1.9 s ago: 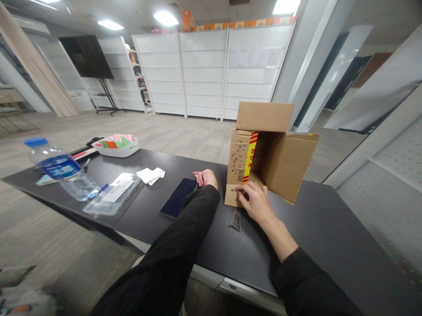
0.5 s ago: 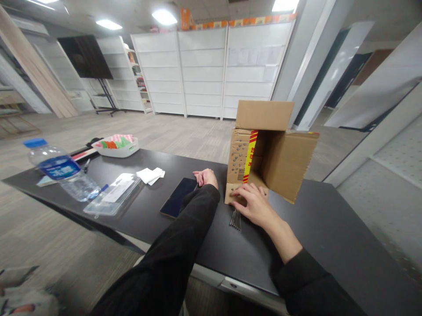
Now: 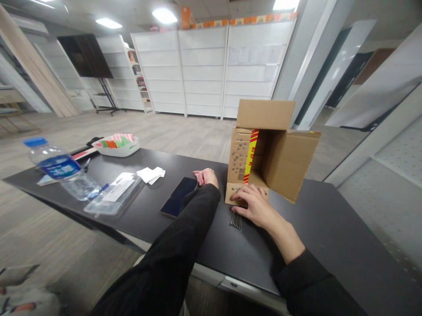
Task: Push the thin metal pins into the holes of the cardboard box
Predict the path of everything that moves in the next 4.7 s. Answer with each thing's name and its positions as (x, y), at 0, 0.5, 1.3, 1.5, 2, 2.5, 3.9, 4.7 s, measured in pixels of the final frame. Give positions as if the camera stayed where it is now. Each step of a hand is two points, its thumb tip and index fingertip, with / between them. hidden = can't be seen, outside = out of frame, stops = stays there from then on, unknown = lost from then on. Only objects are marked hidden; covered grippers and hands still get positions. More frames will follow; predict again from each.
thin metal pin: (232, 219) (232, 219) (227, 216) (229, 214) hidden hidden (245, 184) (245, 184)
right hand: (233, 209)/(232, 202) (233, 211)/(233, 204) (232, 208)/(230, 207) (234, 213)/(229, 213) (231, 214)/(227, 216) (229, 211)/(226, 215) (246, 188)/(244, 183) (246, 186)/(246, 184)

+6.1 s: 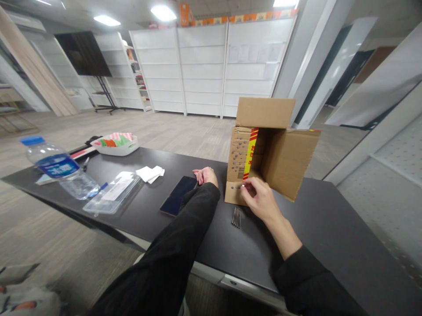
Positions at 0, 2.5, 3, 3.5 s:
right hand: (244, 187)/(242, 188) (241, 188)/(241, 191) (241, 189)/(240, 192) (239, 201)/(236, 202)

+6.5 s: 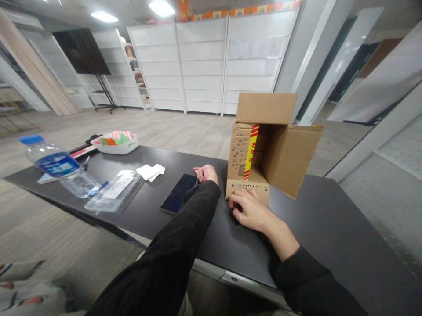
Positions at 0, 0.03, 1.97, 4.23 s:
thin metal pin: (231, 213) (231, 213) (232, 203) (241, 185)
left hand: (213, 173)/(205, 167) (213, 173)/(204, 167) (205, 173)/(198, 167) unknown
right hand: (237, 210)/(233, 211) (237, 210)/(233, 211) (237, 202)/(236, 202) (244, 186)/(241, 187)

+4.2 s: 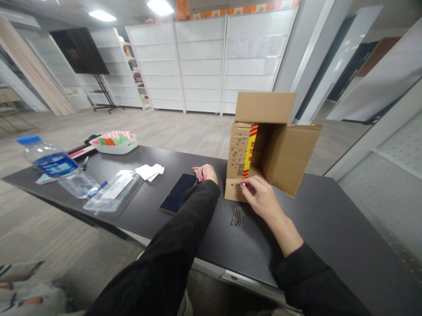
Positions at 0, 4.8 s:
right hand: (243, 185)/(240, 187) (229, 213)/(225, 216)

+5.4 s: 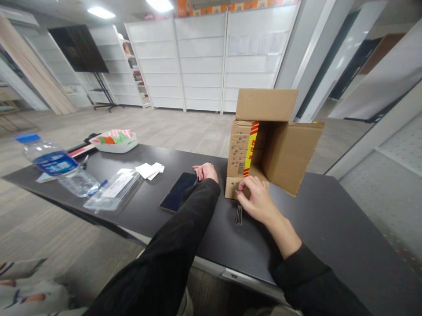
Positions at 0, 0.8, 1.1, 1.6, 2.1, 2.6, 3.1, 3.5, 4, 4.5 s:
thin metal pin: (237, 193) (249, 178) (248, 180) (247, 181) (245, 182) stops
right hand: (241, 192)/(241, 193) (252, 179)/(253, 174) (251, 179)/(253, 176) (251, 180)/(252, 180) (248, 182)/(248, 184) stops

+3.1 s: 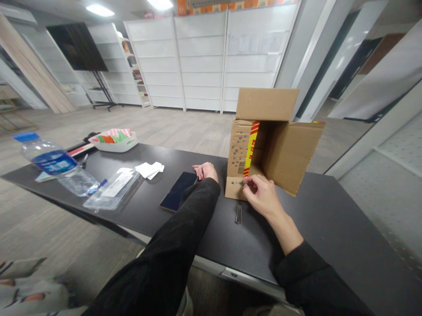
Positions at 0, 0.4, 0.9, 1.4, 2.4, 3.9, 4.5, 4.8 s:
left hand: (213, 171)/(203, 163) (213, 171)/(202, 164) (208, 172)/(201, 164) (203, 171)/(197, 165) (215, 171)/(207, 163) unknown
right hand: (247, 187)/(244, 186) (247, 186)/(243, 185) (247, 185)/(244, 184) (248, 185)/(244, 184) (248, 186)/(245, 185) (238, 214)/(234, 211) (241, 215)/(236, 214) (240, 214)/(236, 214)

